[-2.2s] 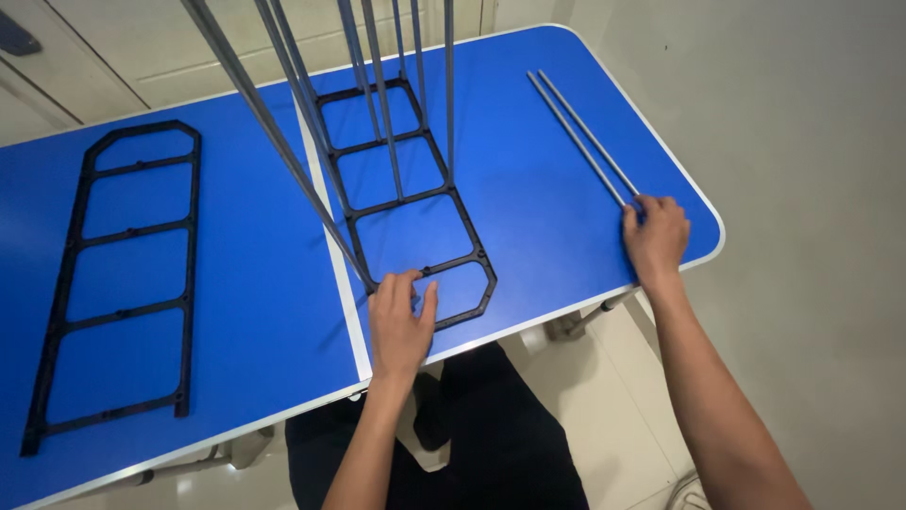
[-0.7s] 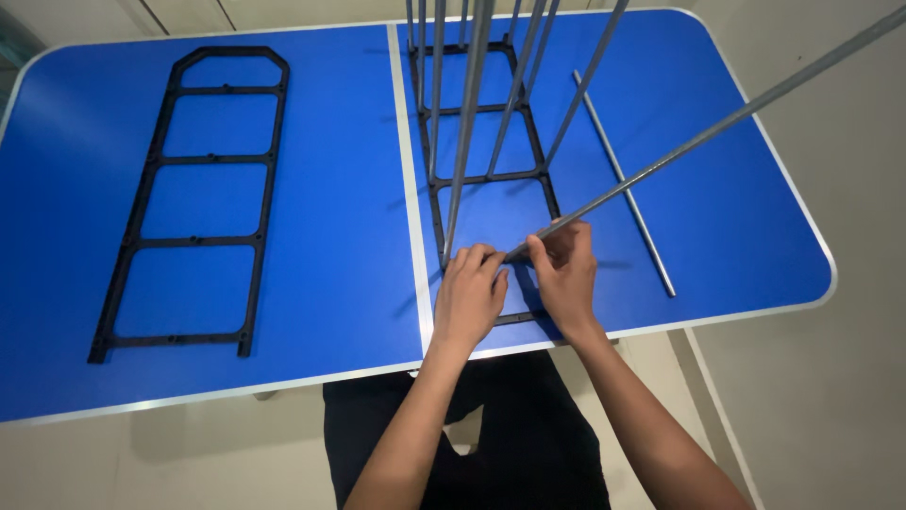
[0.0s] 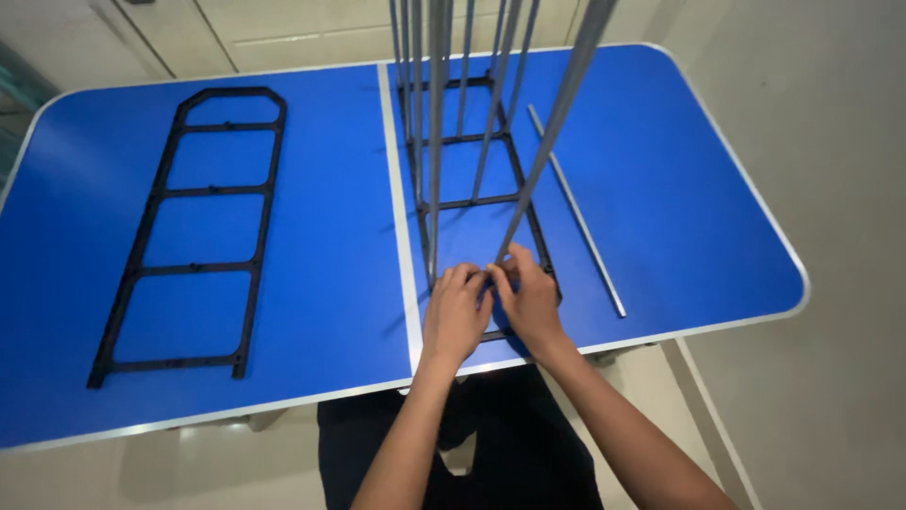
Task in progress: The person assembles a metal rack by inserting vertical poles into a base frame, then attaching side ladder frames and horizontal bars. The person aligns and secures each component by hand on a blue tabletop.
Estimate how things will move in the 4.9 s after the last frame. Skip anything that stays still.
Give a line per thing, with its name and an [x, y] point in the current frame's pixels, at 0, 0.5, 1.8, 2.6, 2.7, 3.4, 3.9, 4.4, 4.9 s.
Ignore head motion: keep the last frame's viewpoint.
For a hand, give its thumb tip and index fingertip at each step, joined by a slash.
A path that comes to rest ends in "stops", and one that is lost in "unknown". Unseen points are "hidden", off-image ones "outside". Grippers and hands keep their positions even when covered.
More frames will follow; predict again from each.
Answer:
black ladder-shaped base frame: [474, 201] [474, 201] [474, 201] [474, 201] [474, 201] [474, 201] [497, 207] [494, 200] [493, 178]
gray metal pole: [552, 130] [588, 103] stops
gray metal pole: [576, 210] [576, 210] [774, 230] [756, 172] [760, 167] [691, 115] [680, 113] [688, 98] [688, 98]
left hand: [489, 292]/[487, 273] [484, 283]/[478, 271] [568, 311]/[561, 276] [573, 302]/[563, 266] [574, 302]/[563, 266] [533, 286]/[532, 275] [463, 275]/[448, 266] [460, 281]/[451, 259] [451, 178]/[434, 154]
right hand: [492, 267]/[503, 244] [612, 269]/[641, 245] [664, 242]/[657, 238] [611, 239]/[609, 239] [609, 239]/[607, 239] [573, 251]/[576, 248] [577, 255]/[573, 247] [582, 262]/[598, 242] [510, 246]/[519, 238]

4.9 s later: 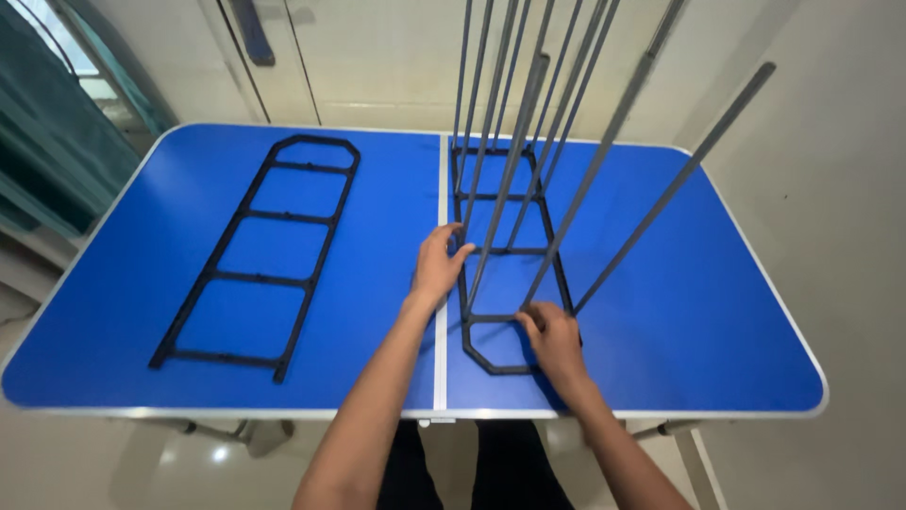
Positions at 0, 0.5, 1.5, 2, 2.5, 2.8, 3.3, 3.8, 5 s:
black ladder-shaped side frame: [273, 246] [273, 246] [273, 246] [273, 246] [273, 246] [273, 246] [273, 246] [247, 263] [184, 285]
left hand: [471, 247]/[459, 225] [464, 250]/[459, 241] [464, 247]/[457, 237] [458, 264]/[461, 255] [475, 319]/[464, 313] [474, 322]/[463, 314] [408, 353]/[397, 326] [292, 361]/[277, 337] unknown
right hand: [517, 313]/[526, 307] [540, 314]/[536, 297] [503, 246]/[508, 243] [532, 313]/[524, 293] [519, 325]/[521, 313] [516, 324]/[521, 311] [527, 341]/[544, 316] [430, 403]/[432, 385] [430, 288]/[423, 253]

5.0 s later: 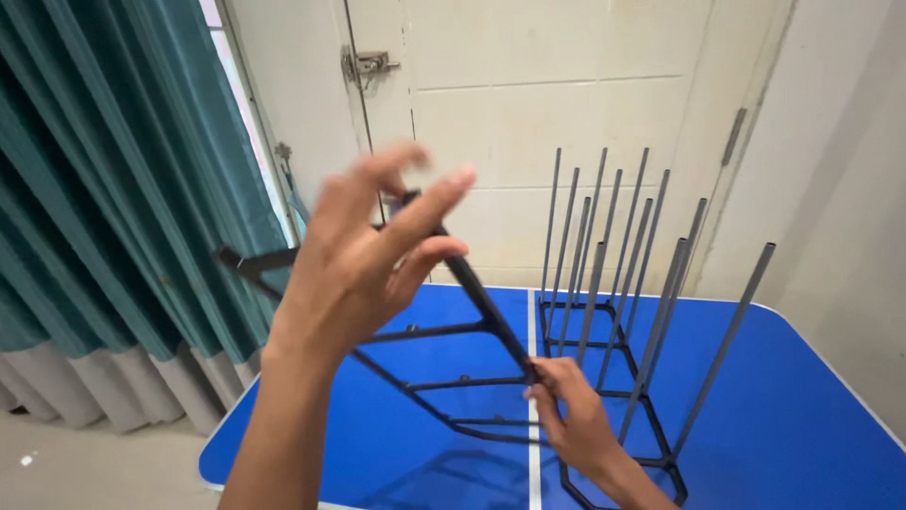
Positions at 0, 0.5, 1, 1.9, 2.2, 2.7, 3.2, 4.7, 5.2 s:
black ladder-shaped side frame: [425, 347] [632, 230] [712, 196] [680, 201] [663, 219] [658, 211] [655, 206] [799, 315] [844, 228]
left hand: [462, 250]/[452, 183] [538, 302]/[504, 268] [574, 307]/[568, 274] [633, 187]/[608, 165] [620, 219]/[597, 194] [613, 222]/[590, 191] [605, 227]/[579, 210] [556, 458]/[548, 464] [529, 448]/[525, 451]
right hand: [537, 388]/[533, 360] [725, 333]/[733, 292] [796, 290]/[797, 259] [754, 194]/[746, 193] [729, 216]/[720, 214] [723, 211]/[713, 207] [724, 216]/[714, 212] [871, 341]/[866, 333] outside

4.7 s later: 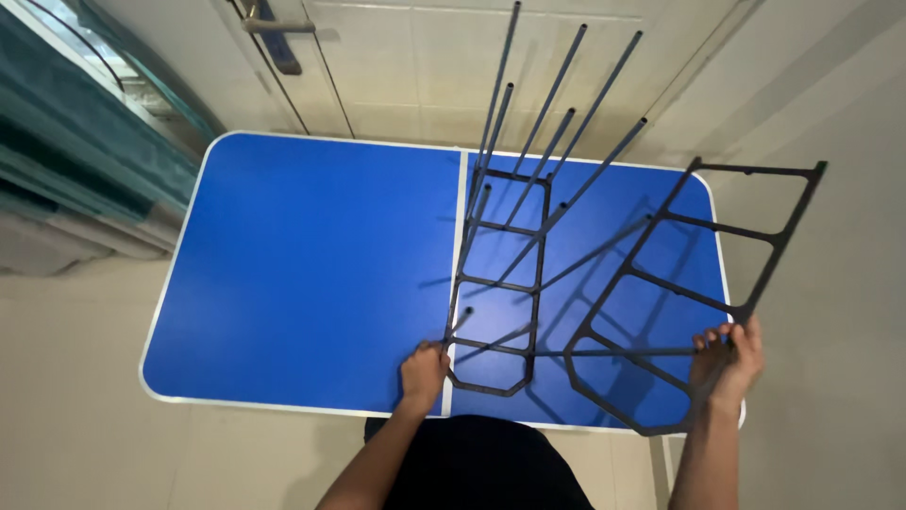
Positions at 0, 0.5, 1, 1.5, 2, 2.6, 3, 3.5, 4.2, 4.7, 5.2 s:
black ladder-shaped base frame: [498, 283] [487, 280] [455, 284] [450, 275] [429, 271] [422, 273] [419, 273] [421, 282] [424, 280] [426, 288] [426, 290]
black ladder-shaped side frame: [697, 283] [797, 211] [820, 300] [623, 306] [621, 289] [621, 302] stops
left hand: [446, 353]/[439, 355] [423, 341]/[420, 341] [377, 340]/[368, 343] [457, 360]/[444, 340] [414, 351]/[410, 348] [384, 354]/[374, 355] [376, 351]/[367, 348] [348, 344]/[329, 338] [418, 320]/[415, 320] [406, 300]/[396, 279] [423, 288]/[416, 288]
right hand: [739, 326]/[740, 315] [850, 300]/[830, 309] [838, 336]/[860, 322] [574, 309]/[590, 290] [564, 312]/[584, 290] [479, 287]/[493, 270] [485, 282]/[488, 279] [477, 310]/[480, 306] [472, 316]/[475, 313] [480, 294]/[485, 268] [478, 281]/[478, 280]

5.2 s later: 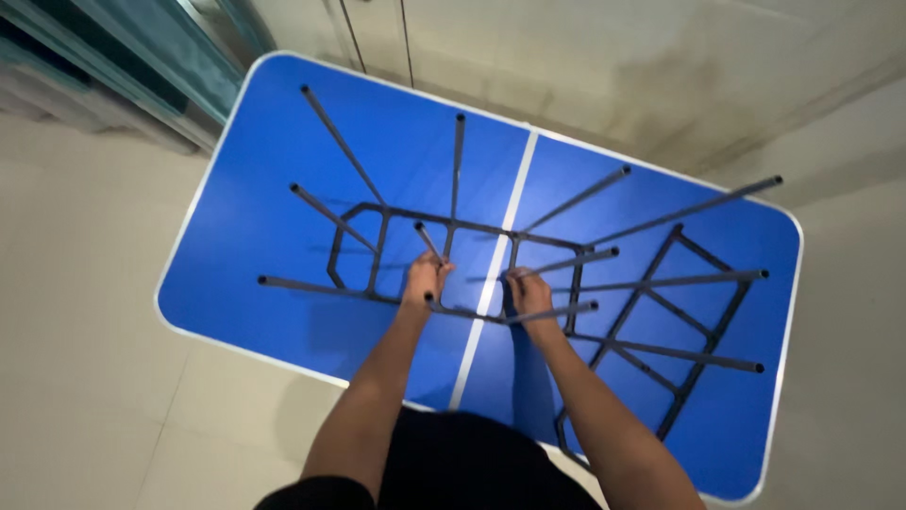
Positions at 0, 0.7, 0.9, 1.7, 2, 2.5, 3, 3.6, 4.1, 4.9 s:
black ladder-shaped base frame: [456, 268] [459, 260] [461, 256] [454, 276] [454, 278] [450, 275] [450, 232] [421, 260] stops
black ladder-shaped side frame: [658, 343] [658, 343] [658, 343] [658, 343] [658, 343] [658, 343] [652, 320] [686, 219] outside [503, 47]
left hand: [453, 265]/[446, 262] [430, 250]/[445, 233] [412, 270]/[413, 254] [480, 339]/[465, 307] [478, 345]/[462, 304] [474, 322]/[469, 321] [420, 278]/[402, 259] [354, 293]/[338, 276] [377, 286]/[363, 241] [350, 346]/[290, 250]
right hand: [511, 275]/[512, 273] [511, 263]/[512, 259] [523, 262]/[533, 240] [484, 346]/[481, 322] [479, 380]/[476, 351] [545, 382]/[549, 355] [560, 367]/[572, 348] [771, 370]/[796, 370] outside [653, 402]/[673, 365]

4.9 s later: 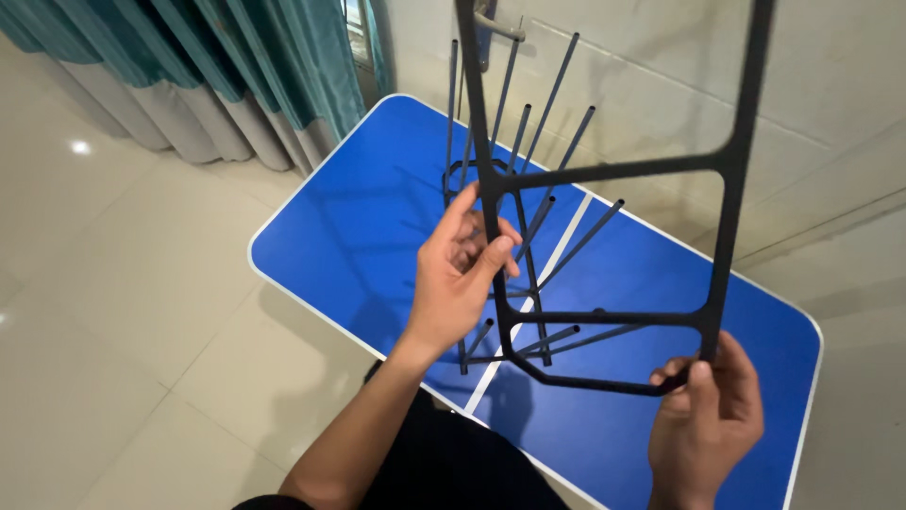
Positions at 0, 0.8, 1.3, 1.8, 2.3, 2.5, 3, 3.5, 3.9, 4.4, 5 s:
black ladder-shaped side frame: [616, 113] outside outside [632, 80] [573, 81] [596, 87] [583, 140] [579, 150] [581, 150] [588, 158] [606, 146]
left hand: [510, 242]/[488, 178] [662, 149]/[655, 117] outside [481, 158]/[496, 150] [492, 240]/[488, 219] [528, 265]/[504, 221] [524, 266]/[508, 228] [518, 286]/[503, 244] [514, 292]/[499, 248] [517, 294]/[503, 254] [521, 289]/[506, 250]
right hand: [701, 366]/[717, 339] [629, 24]/outside [728, 53]/[675, 24] [684, 169]/[651, 162] [657, 299]/[669, 249] [674, 294]/[681, 264] [686, 305]/[676, 279] [679, 309]/[665, 294] [679, 313]/[664, 297] [678, 315]/[662, 297] [669, 373]/[674, 371]

